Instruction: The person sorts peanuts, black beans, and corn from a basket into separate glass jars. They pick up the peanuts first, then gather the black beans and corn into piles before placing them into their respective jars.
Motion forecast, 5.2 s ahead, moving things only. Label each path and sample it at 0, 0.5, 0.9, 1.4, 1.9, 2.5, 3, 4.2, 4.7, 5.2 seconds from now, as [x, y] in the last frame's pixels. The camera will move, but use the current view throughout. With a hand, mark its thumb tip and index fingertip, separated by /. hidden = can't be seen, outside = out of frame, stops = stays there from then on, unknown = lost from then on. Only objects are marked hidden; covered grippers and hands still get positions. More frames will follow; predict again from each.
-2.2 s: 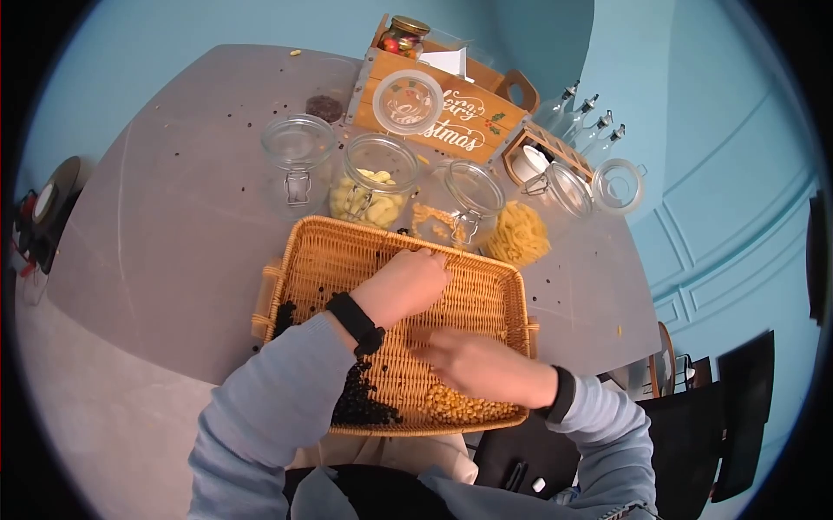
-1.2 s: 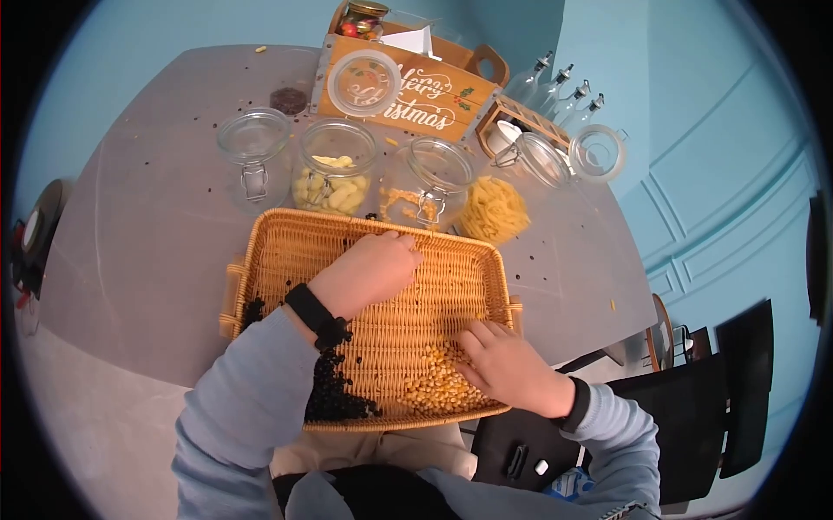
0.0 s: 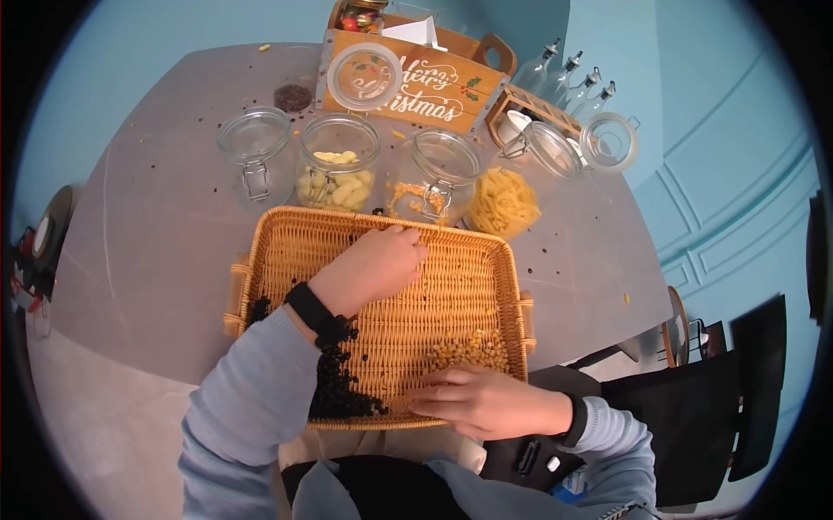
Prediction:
yellow corn kernels: [466, 361] [466, 364] [455, 380] [455, 373] [460, 375] [464, 377] [513, 213] [437, 146] [459, 388] [453, 380]
right hand: [451, 428]/[424, 406] [448, 431]/[450, 409] [468, 380]/[455, 351] [459, 402]/[463, 381] [460, 394]/[471, 393] [461, 375]/[476, 383] [490, 203]/[494, 224] [428, 131]/[436, 152] [430, 332]/[431, 325] [463, 404]/[457, 393]

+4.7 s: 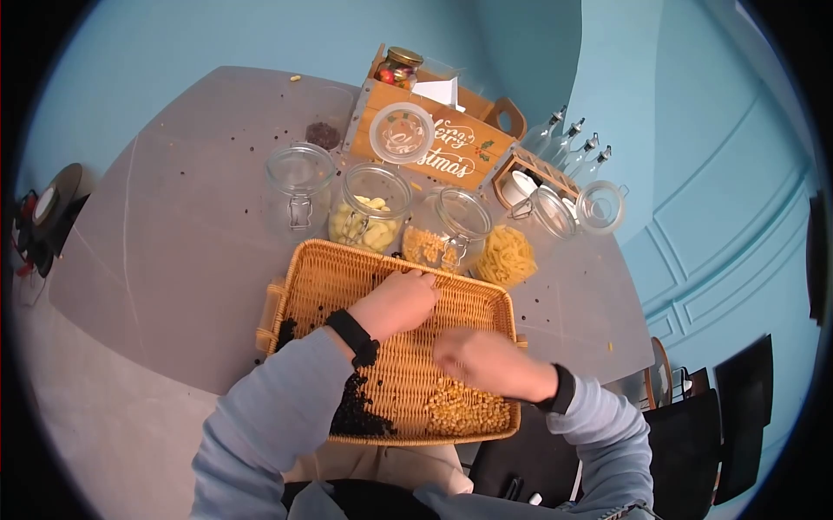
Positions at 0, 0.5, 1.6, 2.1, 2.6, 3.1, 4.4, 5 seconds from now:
yellow corn kernels: [466, 409] [459, 405] [459, 404] [461, 402] [463, 407] [479, 371] [459, 205] [446, 407]
right hand: [444, 361]/[444, 355] [465, 427]/[461, 417] [476, 404]/[475, 388] [465, 423]/[471, 415] [459, 416]/[473, 419] [469, 366]/[482, 375] [451, 190]/[457, 210] [446, 429]/[430, 414]

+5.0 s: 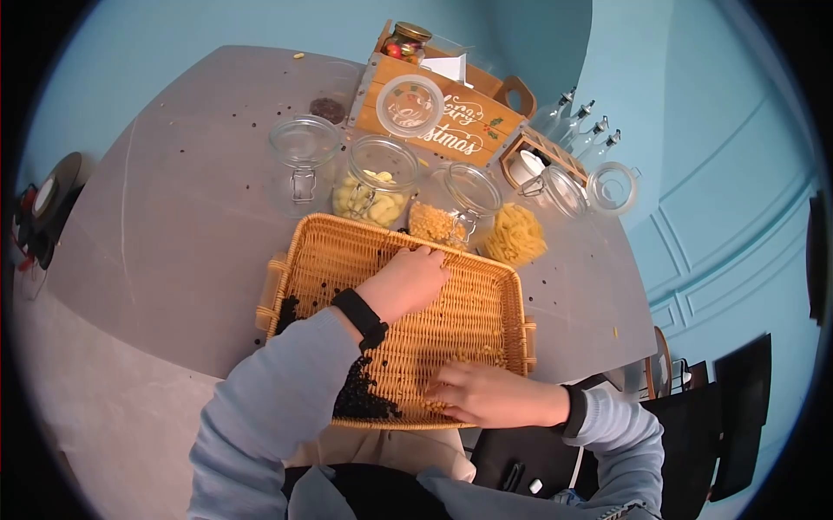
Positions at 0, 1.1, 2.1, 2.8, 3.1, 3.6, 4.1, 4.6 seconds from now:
yellow corn kernels: [453, 390] [474, 393] [464, 399] [477, 376] [484, 392] stops
right hand: [453, 413]/[437, 397] [472, 363]/[466, 350] [453, 388]/[450, 386] [457, 419]/[440, 412] [495, 383]/[485, 379] [512, 360]/[498, 351] [511, 363]/[503, 355] [498, 367]/[485, 354]

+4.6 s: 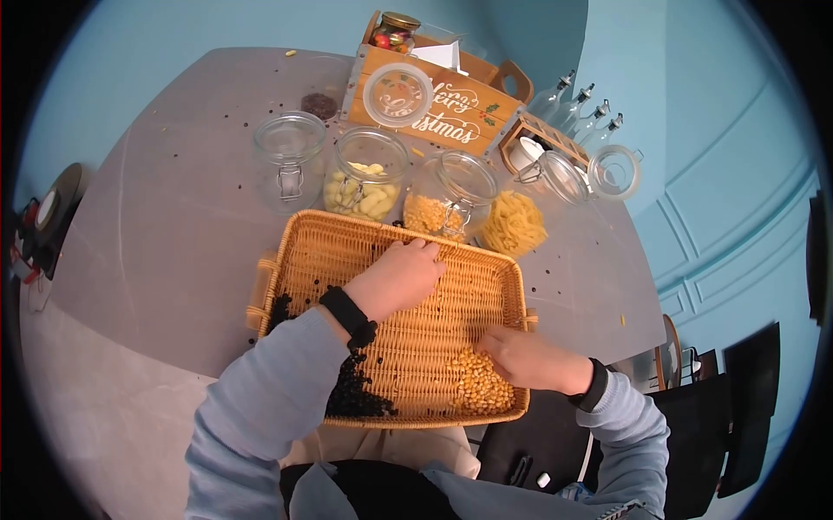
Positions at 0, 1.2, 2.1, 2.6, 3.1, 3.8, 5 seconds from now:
yellow corn kernels: [482, 382] [474, 391] [471, 389] [469, 391] [492, 356] [464, 167] [481, 395]
right hand: [498, 362]/[485, 349] [477, 375]/[464, 361] [473, 400]/[480, 397] [464, 395]/[481, 398] [478, 351]/[493, 355] [452, 148]/[460, 162] [478, 375]/[476, 368]

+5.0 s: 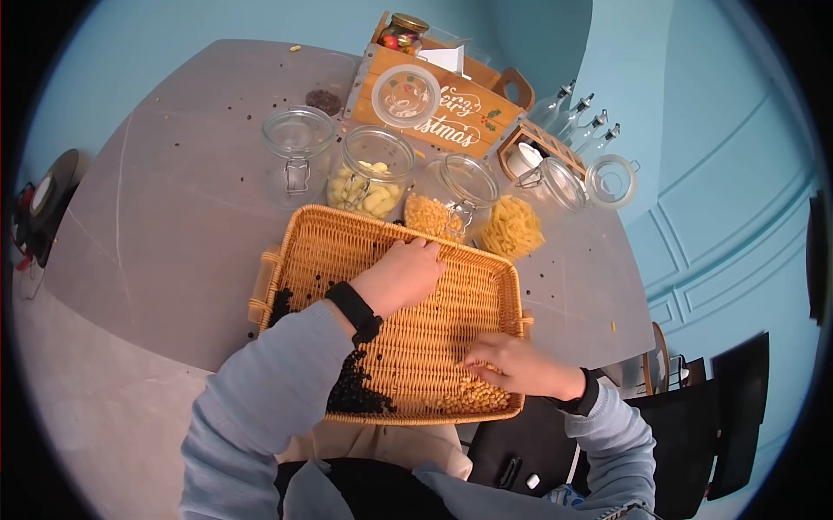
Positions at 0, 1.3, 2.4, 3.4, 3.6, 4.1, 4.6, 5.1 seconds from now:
yellow corn kernels: [479, 393] [460, 399] [473, 396] [464, 400] [466, 399] [502, 327] [478, 161] [474, 395]
right hand: [476, 373]/[474, 366] [458, 400]/[443, 389] [478, 391]/[471, 388] [470, 400]/[477, 402] [465, 399]/[477, 403] [489, 321]/[503, 331] [465, 146]/[471, 160] [476, 172]/[480, 176]

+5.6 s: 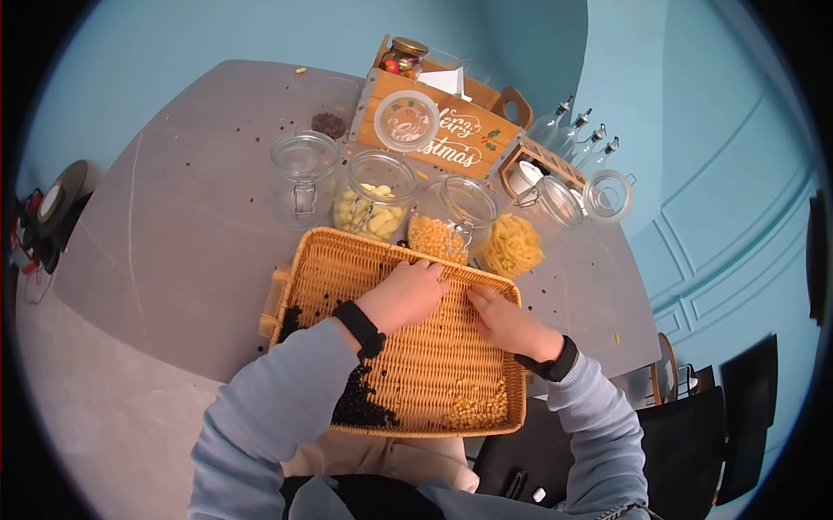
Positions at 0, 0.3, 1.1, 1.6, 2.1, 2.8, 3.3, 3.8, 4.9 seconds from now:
yellow corn kernels: [478, 408] [478, 408] [467, 414] [480, 407] [479, 406] [474, 410] [469, 414] [468, 413] [468, 191]
right hand: [478, 323]/[473, 292] [483, 342]/[475, 307] [473, 435]/[468, 405] [460, 447]/[459, 422] [478, 431]/[483, 420] [472, 424]/[483, 414] [473, 417]/[477, 418] [468, 411]/[484, 416] [461, 177]/[468, 185]

